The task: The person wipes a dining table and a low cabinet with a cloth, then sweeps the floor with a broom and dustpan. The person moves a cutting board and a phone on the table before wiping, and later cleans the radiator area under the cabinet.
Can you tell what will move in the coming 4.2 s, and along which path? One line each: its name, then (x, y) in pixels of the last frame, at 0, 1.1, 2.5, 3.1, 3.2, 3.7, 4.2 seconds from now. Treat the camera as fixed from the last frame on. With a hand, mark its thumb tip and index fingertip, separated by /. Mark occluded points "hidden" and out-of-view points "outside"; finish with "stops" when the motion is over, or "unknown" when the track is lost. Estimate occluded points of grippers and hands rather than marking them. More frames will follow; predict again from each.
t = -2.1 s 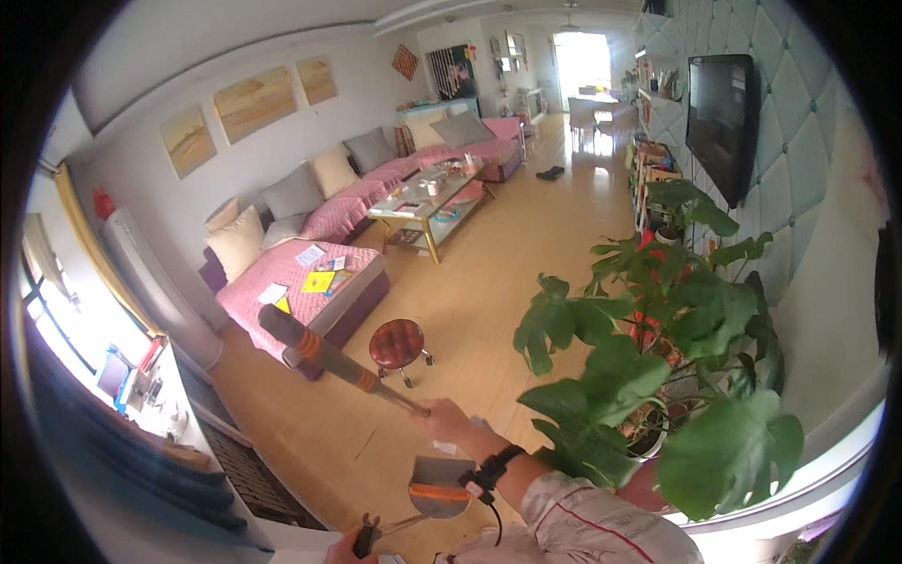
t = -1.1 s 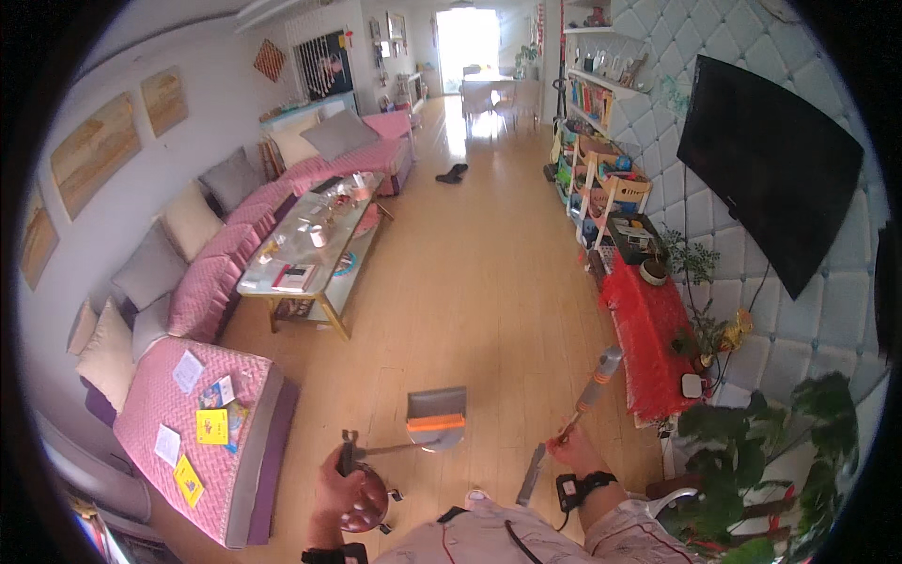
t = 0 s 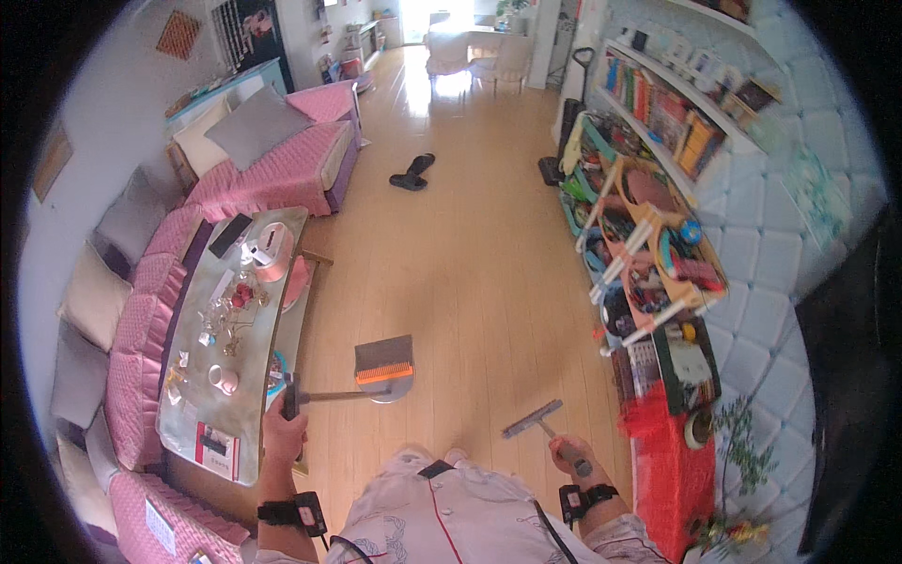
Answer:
grey and orange broom: (557, 440) (502, 157) (430, 81) (397, 91) (400, 90) (405, 82) (411, 78)
grey long-handled dustpan with orange comb: (383, 369) (394, 120) (384, 91) (376, 84) (375, 82) (381, 77) (389, 73)
crumpled white tissue: (365, 142) (365, 142) (365, 142) (361, 138) (365, 136) (401, 111) (401, 111)
left hand: (301, 417)/(299, 394) (352, 125)/(351, 124) (370, 84)/(361, 87) (360, 78)/(353, 83) (360, 76)/(354, 81) (366, 71)/(361, 76) (373, 65)/(367, 69)
right hand: (560, 435)/(558, 441) (506, 158)/(508, 157) (438, 83)/(438, 83) (412, 87)/(411, 90) (416, 85)/(415, 88) (421, 77)/(419, 80) (423, 75)/(421, 79)

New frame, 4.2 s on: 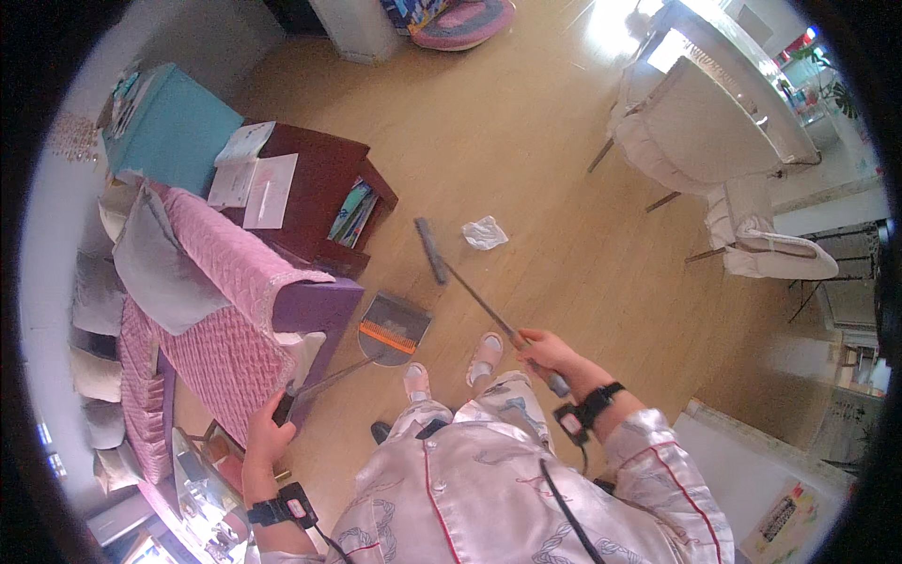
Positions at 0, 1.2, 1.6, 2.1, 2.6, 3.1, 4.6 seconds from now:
grey and orange broom: (488, 309) (580, 301) (576, 248) (596, 341) (541, 311) (548, 115) (572, 21)
grey long-handled dustpan with orange comb: (392, 331) (423, 318) (447, 276) (465, 188) (465, 120) (467, 58) outside
crumpled white tissue: (483, 234) (483, 234) (554, 193) (556, 179) (556, 179) (559, 146) (558, 33)
left hand: (288, 425)/(281, 390) (303, 371)/(311, 334) (295, 347)/(296, 306) (301, 202)/(319, 168) (319, 108)/(337, 85) (337, 42)/(349, 31) outside
right hand: (515, 354)/(512, 340) (610, 333)/(611, 330) (584, 273)/(582, 275) (584, 404)/(587, 398) (522, 304)/(525, 304) (530, 108)/(531, 108) (562, 22)/(561, 20)

